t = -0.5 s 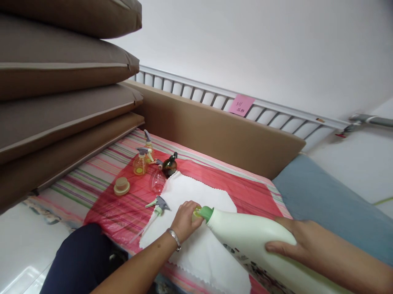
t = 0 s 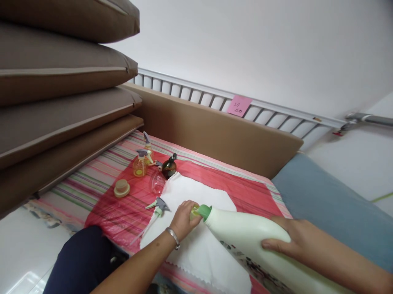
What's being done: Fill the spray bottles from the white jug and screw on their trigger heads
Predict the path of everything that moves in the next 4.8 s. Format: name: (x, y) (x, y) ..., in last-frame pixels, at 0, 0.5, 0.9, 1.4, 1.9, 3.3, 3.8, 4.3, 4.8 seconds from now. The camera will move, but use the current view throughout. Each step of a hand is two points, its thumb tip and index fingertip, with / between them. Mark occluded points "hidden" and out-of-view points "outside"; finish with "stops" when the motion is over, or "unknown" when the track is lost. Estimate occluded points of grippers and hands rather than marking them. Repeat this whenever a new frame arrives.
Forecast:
white jug with green spout: (253, 243) (281, 251) (264, 232) (257, 235) (246, 235) stops
yellow-green clear spray bottle: (194, 214) (190, 214) (189, 215) (153, 181) (125, 206) (170, 222) (182, 230) (180, 229) (179, 229)
grey and green trigger head: (159, 206) (159, 206) (159, 206) (159, 206) (159, 206) (235, 207) (214, 211) (189, 213) (188, 214)
left hand: (200, 215)/(201, 211) (197, 213)/(195, 203) (196, 218)/(190, 199) (164, 188)/(157, 171) (131, 208)/(123, 192) (175, 234)/(170, 208) (184, 243)/(183, 216) stops
right hand: (262, 237)/(262, 233) (299, 248)/(304, 264) (258, 235)/(259, 242) (252, 239)/(249, 242) (204, 233)/(202, 231) (240, 222)/(239, 207) (217, 216)/(214, 205) (193, 217)/(191, 212) (188, 223)/(188, 210)

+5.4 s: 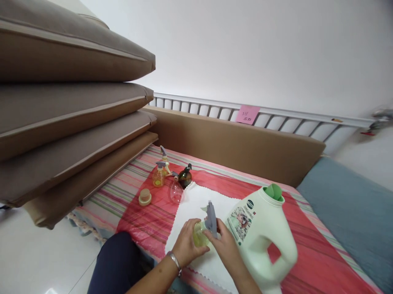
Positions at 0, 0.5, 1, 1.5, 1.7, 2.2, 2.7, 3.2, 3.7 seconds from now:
grey and green trigger head: (210, 219) (212, 218) (210, 217) (210, 218) (210, 217) (207, 222) (204, 225) (207, 215) (205, 218)
right hand: (206, 229)/(207, 221) (207, 227)/(205, 219) (203, 228)/(205, 218) (221, 219)/(221, 207) (218, 222)/(218, 208) (209, 245)/(214, 225) (215, 225)/(199, 211) (215, 207)/(207, 194) (205, 211)/(206, 197)

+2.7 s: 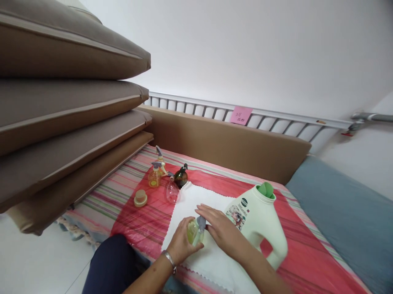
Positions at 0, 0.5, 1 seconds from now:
grey and green trigger head: (201, 225) (203, 214) (201, 217)
right hand: (211, 224)/(196, 211) (211, 206)/(203, 194) (202, 210)/(202, 196)

